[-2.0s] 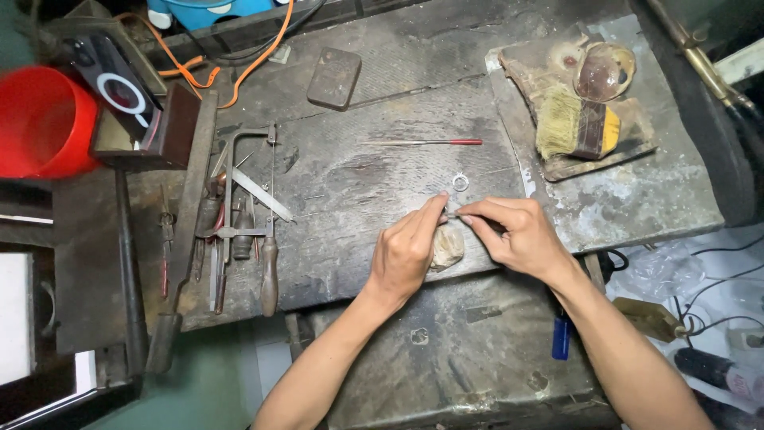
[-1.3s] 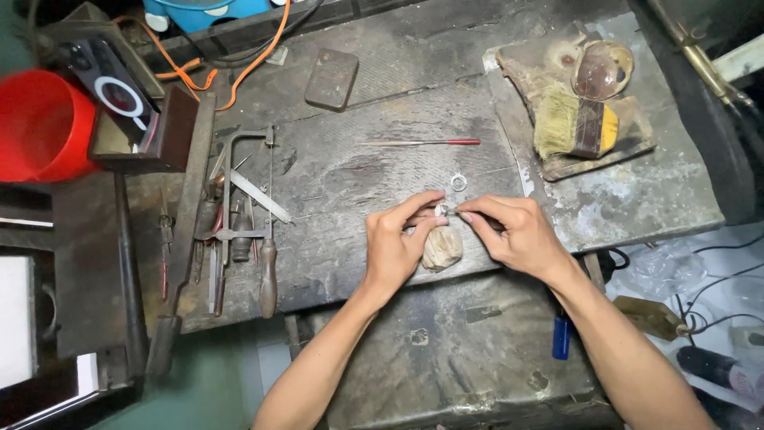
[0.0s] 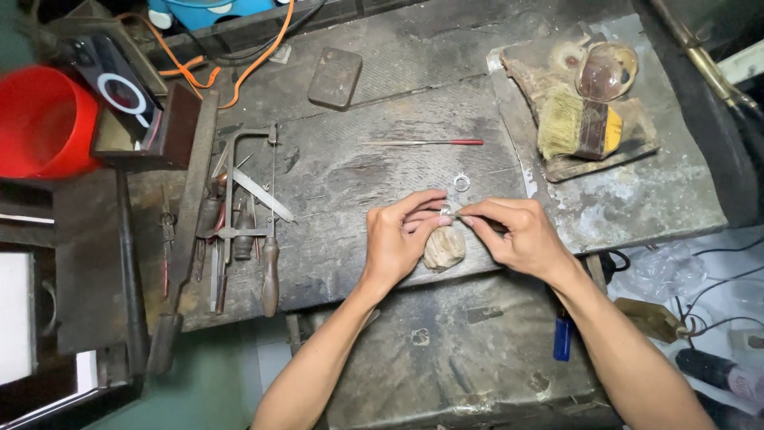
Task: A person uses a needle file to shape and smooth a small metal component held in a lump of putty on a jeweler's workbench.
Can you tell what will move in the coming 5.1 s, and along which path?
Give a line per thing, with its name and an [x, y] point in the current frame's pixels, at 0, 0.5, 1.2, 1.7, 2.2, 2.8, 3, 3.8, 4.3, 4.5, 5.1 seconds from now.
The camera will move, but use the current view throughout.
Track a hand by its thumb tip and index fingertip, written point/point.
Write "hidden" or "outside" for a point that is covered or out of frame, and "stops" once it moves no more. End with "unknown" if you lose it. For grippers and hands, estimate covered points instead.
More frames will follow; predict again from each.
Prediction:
thin dark needle file: [460, 216] [476, 203] [460, 210] [457, 215] [457, 217] [458, 213] [457, 212] [459, 213] [457, 218] [459, 212] [458, 209]
left hand: [445, 219]/[444, 191] [446, 216]/[437, 214] [443, 220]/[442, 199] stops
right hand: [467, 217]/[457, 216] [481, 206]/[473, 198] [471, 213]/[456, 209] [468, 217]/[454, 214] [470, 218]/[456, 217] [468, 215]/[454, 212] [467, 215]/[454, 213] [468, 216]/[455, 213] [466, 218]/[453, 217] [467, 212]/[454, 211] [467, 211]/[454, 209]

